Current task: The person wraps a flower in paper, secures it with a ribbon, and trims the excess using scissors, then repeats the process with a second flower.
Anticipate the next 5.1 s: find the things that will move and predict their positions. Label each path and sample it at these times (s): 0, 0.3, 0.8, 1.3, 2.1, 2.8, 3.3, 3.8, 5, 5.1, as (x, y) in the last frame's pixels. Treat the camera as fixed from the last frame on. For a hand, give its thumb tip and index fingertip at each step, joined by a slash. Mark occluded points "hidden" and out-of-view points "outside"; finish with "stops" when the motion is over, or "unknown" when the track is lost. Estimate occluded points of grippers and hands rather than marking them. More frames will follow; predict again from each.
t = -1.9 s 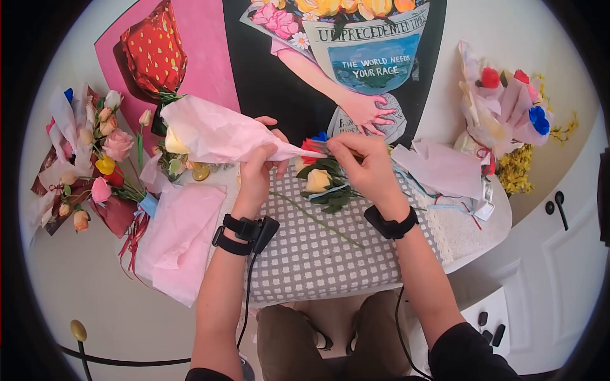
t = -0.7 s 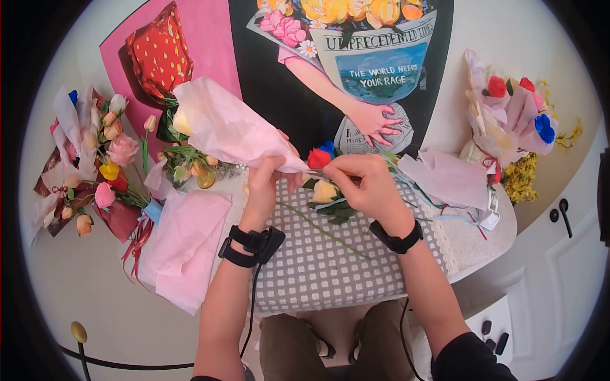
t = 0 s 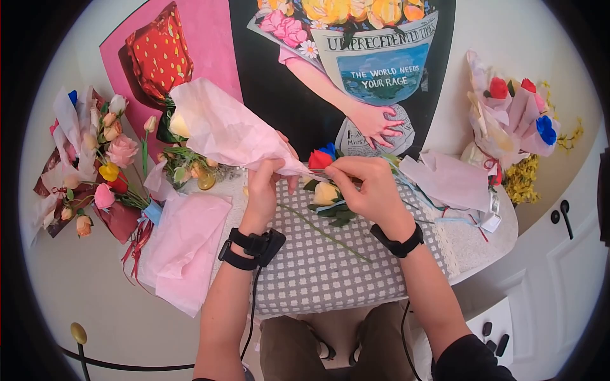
cream rose: (179, 125) (181, 124) (185, 125) (187, 122) (201, 117) (200, 119) (197, 114) (197, 115) (200, 106) (214, 93)
pink wrapping paper sheet: (232, 131) (232, 131) (237, 133) (235, 131) (248, 134) (247, 134) (242, 130) (242, 133) (250, 132) (260, 129)
left hand: (277, 158)/(285, 137) (279, 159)/(287, 138) (279, 157)/(289, 138) (281, 157)/(289, 139) (289, 157)/(301, 161) (289, 158)/(301, 158) (288, 160)/(298, 161) (288, 160)/(295, 164) (290, 153)/(287, 141) (298, 152)/(292, 139)
right hand: (331, 172)/(334, 172) (332, 170)/(333, 171) (332, 170)/(332, 169) (329, 170)/(329, 171) (325, 174)/(324, 171) (330, 161)/(326, 168) (325, 163)/(316, 166) (327, 166)/(318, 169) (358, 159)/(364, 150) (339, 160)/(344, 147)

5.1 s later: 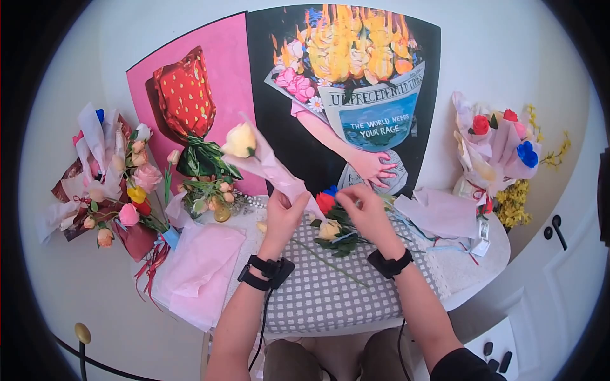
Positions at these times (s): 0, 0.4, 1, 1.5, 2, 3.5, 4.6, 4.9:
cream rose: (239, 140) (277, 121) (305, 106) (352, 133) (396, 164) (403, 183) (434, 186) (419, 179)
pink wrapping paper sheet: (276, 173) (303, 162) (315, 151) (339, 151) (376, 183) (360, 179) (306, 190) (265, 187)
left hand: (307, 193)/(302, 183) (312, 194)/(313, 184) (318, 202)/(318, 201) (320, 204)/(320, 207) (304, 195)/(305, 197) (308, 196)/(308, 191) (261, 184)/(260, 173) (212, 191)/(202, 176)
right hand: (340, 200)/(345, 190) (323, 212)/(319, 207) (328, 206)/(324, 198) (331, 205)/(335, 182) (350, 188)/(347, 181) (348, 195)/(343, 189) (405, 176)/(396, 179) (397, 179)/(387, 185)

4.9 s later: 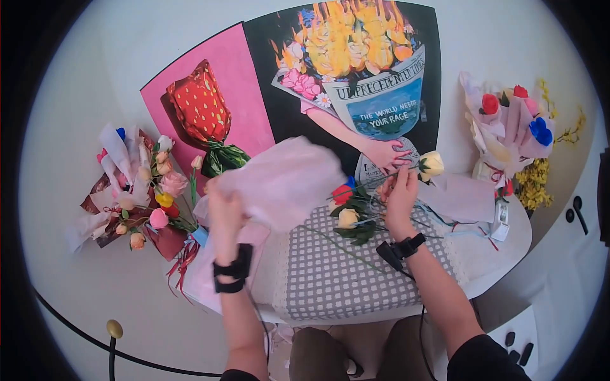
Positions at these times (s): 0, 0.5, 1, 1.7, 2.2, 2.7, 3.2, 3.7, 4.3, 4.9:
cream rose: (431, 164) (417, 152) (340, 150) (341, 176) stops
pink wrapping paper sheet: (281, 183) (240, 249) (243, 253) (232, 256) stops
red rose wrapped in pink paper: (489, 119) (489, 119) (489, 119) (489, 119) (489, 119) (491, 117) (474, 84) (355, 176) (293, 156) (297, 159)
dark brown ribbon: hidden hidden hidden hidden hidden hidden hidden (349, 238) (313, 202) (319, 200)
left hand: (232, 190)/(223, 178) (236, 262)/(229, 232) (259, 272)/(246, 238) (320, 184)/(319, 171) (346, 209)/(345, 195) (336, 199)/(332, 189) (341, 188)/(336, 181) (348, 200)/(355, 203) (310, 166)/(309, 167) (310, 170)/(311, 168)
right hand: (407, 166)/(398, 173) (393, 166)/(384, 174) (376, 174)/(373, 167) (370, 190)/(371, 188) (383, 168)/(386, 161) (495, 106)/(503, 98) (509, 57)/(507, 51) (366, 144)/(356, 150) (320, 211)/(321, 199) (321, 199)/(324, 197)

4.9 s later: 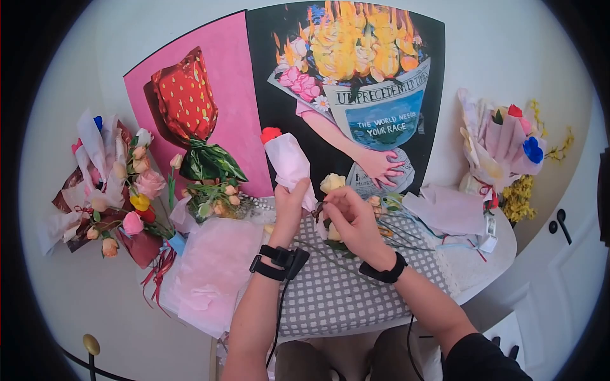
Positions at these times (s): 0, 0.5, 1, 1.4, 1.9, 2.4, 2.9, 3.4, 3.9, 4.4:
red rose wrapped in pink paper: (290, 165) (283, 164) (294, 164) (279, 166) (283, 168) (282, 166) (261, 171) (266, 173) (275, 170) (286, 161)
dark brown ribbon: (317, 211) (312, 216) (324, 218) (318, 220) (325, 215) (318, 211) (317, 215) (415, 166) (394, 214) (399, 219)
left hand: (305, 178)/(305, 175) (301, 177)/(299, 174) (313, 181)/(312, 180) (300, 176)/(300, 179) (304, 179)/(304, 182) (298, 175)/(300, 178) (290, 171)/(294, 180) (280, 172)/(280, 177) (296, 174)/(301, 184) (313, 177)/(313, 182)
right hand: (320, 211)/(323, 208) (318, 222)/(328, 218) (339, 200)/(339, 206) (340, 196)/(341, 199) (330, 204)/(327, 212) (333, 197)/(320, 205) (320, 253)/(320, 255) (430, 157)/(419, 163) (395, 175)/(404, 173) (330, 204)/(332, 214)

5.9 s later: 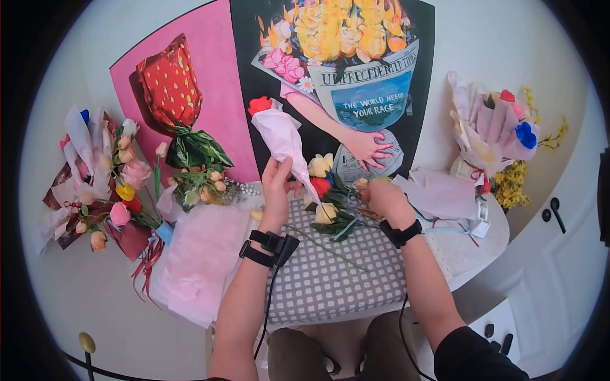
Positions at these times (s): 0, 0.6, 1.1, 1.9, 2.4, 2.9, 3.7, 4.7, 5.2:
small gold-handled scissors: (368, 211) (356, 194) (327, 161) (326, 189) (328, 190) (329, 191) (340, 185) (349, 183) (348, 183)
red rose wrapped in pink paper: (281, 138) (280, 139) (266, 143) (277, 143) (276, 143) (279, 143) (283, 145) (274, 147) (274, 147)
left hand: (287, 157)/(293, 154) (289, 158)/(294, 153) (281, 160)/(282, 155) (290, 164)/(289, 159) (289, 164)/(288, 156) (291, 164)/(289, 156) (300, 170)/(297, 162) (296, 166)/(293, 160) (289, 164)/(289, 160)
right hand: (369, 200)/(369, 201) (356, 194)/(362, 192) (336, 161)/(330, 182) (328, 187)/(327, 202) (329, 186)/(328, 204) (329, 185)/(332, 205) (334, 182)/(330, 204) (339, 181)/(336, 202) (340, 181)/(335, 202)

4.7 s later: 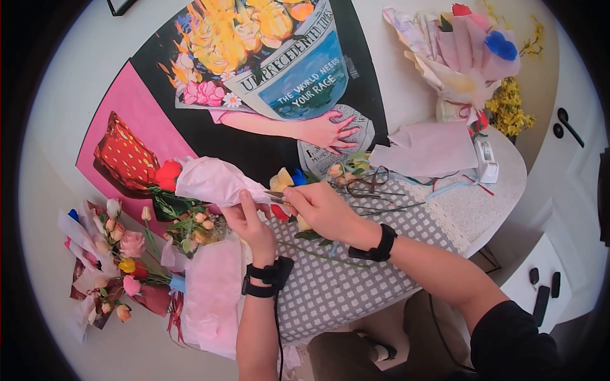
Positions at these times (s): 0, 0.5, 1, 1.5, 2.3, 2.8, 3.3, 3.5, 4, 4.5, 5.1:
small gold-handled scissors: (283, 197) (284, 197) (289, 196) (293, 198) (305, 167) (292, 193) stops
red rose wrapped in pink paper: (214, 183) (216, 182) (221, 177) (221, 173) (223, 174) (224, 174) (225, 172) (222, 172) (221, 171) (225, 167) (225, 167)
left hand: (242, 192)/(240, 186) (236, 193)/(237, 186) (261, 192)/(252, 183) (265, 194)/(256, 188) (263, 193)/(251, 183) (262, 191)/(252, 180) (270, 193)/(259, 182) (270, 192)/(257, 181) (268, 190)/(255, 179) stops
right hand: (287, 192)/(297, 212) (289, 190)/(298, 211) (290, 184)/(301, 212) (294, 184)/(293, 210) (310, 155)/(310, 185) (294, 182)/(307, 206) (293, 181)/(301, 210) (295, 182)/(299, 210) (296, 179)/(292, 209) (294, 180)/(297, 207) (293, 187)/(302, 204)

